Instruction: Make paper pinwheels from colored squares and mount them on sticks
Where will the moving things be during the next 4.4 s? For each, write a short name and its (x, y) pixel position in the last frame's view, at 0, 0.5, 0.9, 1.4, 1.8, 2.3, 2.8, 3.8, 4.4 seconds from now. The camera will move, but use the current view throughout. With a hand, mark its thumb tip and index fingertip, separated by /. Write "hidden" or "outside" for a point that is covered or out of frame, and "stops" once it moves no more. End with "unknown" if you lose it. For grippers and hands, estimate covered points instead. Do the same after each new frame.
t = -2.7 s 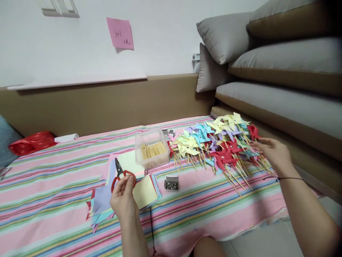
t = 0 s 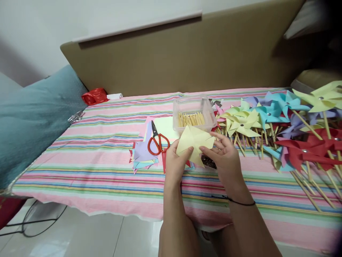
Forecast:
yellow paper square for a pinwheel: (194, 145) (195, 153) (194, 152) (193, 149) (193, 156) (195, 163) (197, 164) stops
left hand: (195, 146)/(189, 138) (197, 149)/(188, 142) (197, 149)/(186, 142) (195, 145)/(184, 140) (183, 141)/(180, 140) (189, 143)/(188, 141) (194, 152)/(196, 152) (197, 155)/(193, 156) (198, 156)/(193, 156)
right hand: (201, 146)/(210, 133) (200, 151)/(216, 128) (200, 150)/(215, 129) (198, 146)/(211, 131) (197, 153)/(207, 135) (196, 159)/(202, 139) stops

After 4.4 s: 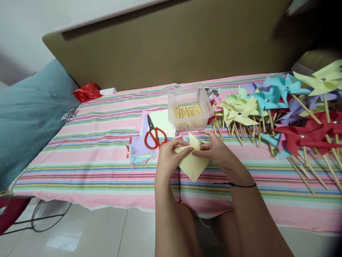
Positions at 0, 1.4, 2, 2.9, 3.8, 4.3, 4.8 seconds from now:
yellow paper square for a pinwheel: (193, 157) (195, 148) (182, 139) (185, 133) (190, 131) (188, 136) (195, 151)
left hand: (193, 148)/(188, 148) (195, 144)/(177, 138) (178, 138)/(165, 137) (183, 135)/(168, 136) (188, 134)/(168, 137) (185, 138)/(167, 137) (192, 151)/(176, 142)
right hand: (192, 152)/(198, 132) (197, 144)/(208, 125) (207, 133)/(206, 121) (190, 136)/(191, 135) (191, 135)/(208, 123) (196, 135)/(209, 119) (196, 149)/(201, 126)

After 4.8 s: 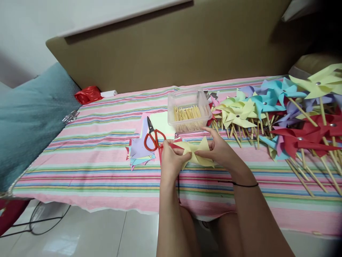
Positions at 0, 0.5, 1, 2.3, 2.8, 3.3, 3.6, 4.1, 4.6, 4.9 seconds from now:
yellow paper square for a pinwheel: (194, 153) (197, 155) (198, 135) (182, 137) (184, 136) (186, 135) (188, 135) (198, 139) (195, 150) (186, 144)
left hand: (191, 153)/(175, 144) (194, 154)/(178, 143) (194, 135)/(180, 133) (180, 136)/(163, 138) (184, 137)/(166, 139) (185, 137)/(166, 139) (187, 137)/(168, 138) (188, 141)/(176, 135) (194, 149)/(178, 139) (184, 144)/(168, 140)
right hand: (195, 151)/(200, 128) (195, 154)/(199, 131) (199, 135)/(213, 122) (190, 139)/(188, 141) (187, 138)/(192, 138) (188, 137)/(206, 128) (189, 137)/(207, 127) (199, 140)/(211, 125) (194, 150)/(202, 131) (206, 137)/(209, 130)

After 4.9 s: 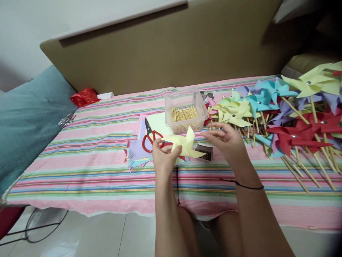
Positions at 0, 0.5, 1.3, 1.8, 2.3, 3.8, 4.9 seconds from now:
yellow paper square for a pinwheel: (184, 145) (177, 142) (178, 141) (177, 142) (176, 141) (180, 140) (180, 140)
small metal thumbtack: hidden hidden hidden hidden (203, 144) (186, 142) (185, 145)
left hand: (182, 145)/(166, 141) (176, 143)/(159, 142) (177, 142)/(160, 143) (176, 143)/(160, 142) (175, 143)/(159, 143) (180, 142)/(162, 138) (184, 143)/(164, 138)
right hand: (204, 137)/(206, 130) (204, 152)/(201, 155) (202, 154)/(201, 158) (204, 153)/(203, 159) (206, 144)/(205, 148) (190, 144)/(189, 141) (187, 144)/(186, 144)

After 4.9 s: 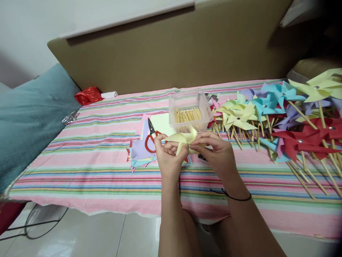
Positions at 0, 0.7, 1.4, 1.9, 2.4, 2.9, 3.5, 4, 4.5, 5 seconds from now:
yellow paper square for a pinwheel: (184, 141) (192, 143) (195, 144) (195, 144) (199, 146) (196, 144) (193, 143) (172, 142) (159, 142) (163, 146)
left hand: (189, 144)/(168, 138) (192, 145)/(172, 140) (193, 145)/(175, 137) (193, 145)/(175, 137) (195, 145)/(176, 140) (194, 144)/(174, 139) (192, 144)/(175, 139) (170, 142)/(159, 141) (155, 142)/(147, 142) (157, 145)/(146, 142)
right hand: (192, 145)/(191, 145) (194, 146)/(204, 124) (196, 145)/(207, 124) (197, 145)/(207, 124) (197, 146)/(208, 122) (198, 145)/(211, 119) (197, 143)/(207, 125) (199, 127)/(204, 117) (181, 116)/(183, 114) (183, 123)/(186, 122)

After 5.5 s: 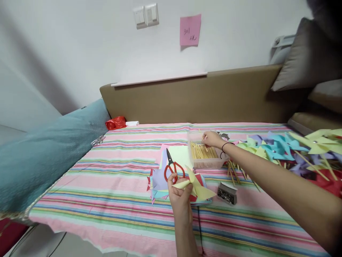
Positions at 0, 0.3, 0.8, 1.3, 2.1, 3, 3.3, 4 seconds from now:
yellow paper square for a pinwheel: (194, 185) (208, 204) hidden hidden hidden hidden hidden hidden
thin wooden stick: (206, 147) (248, 186) hidden hidden hidden hidden hidden hidden
left hand: (191, 182)/(175, 174) (208, 206)/(183, 187) unknown
right hand: (202, 143)/(202, 142) (233, 170)/(228, 171) unknown

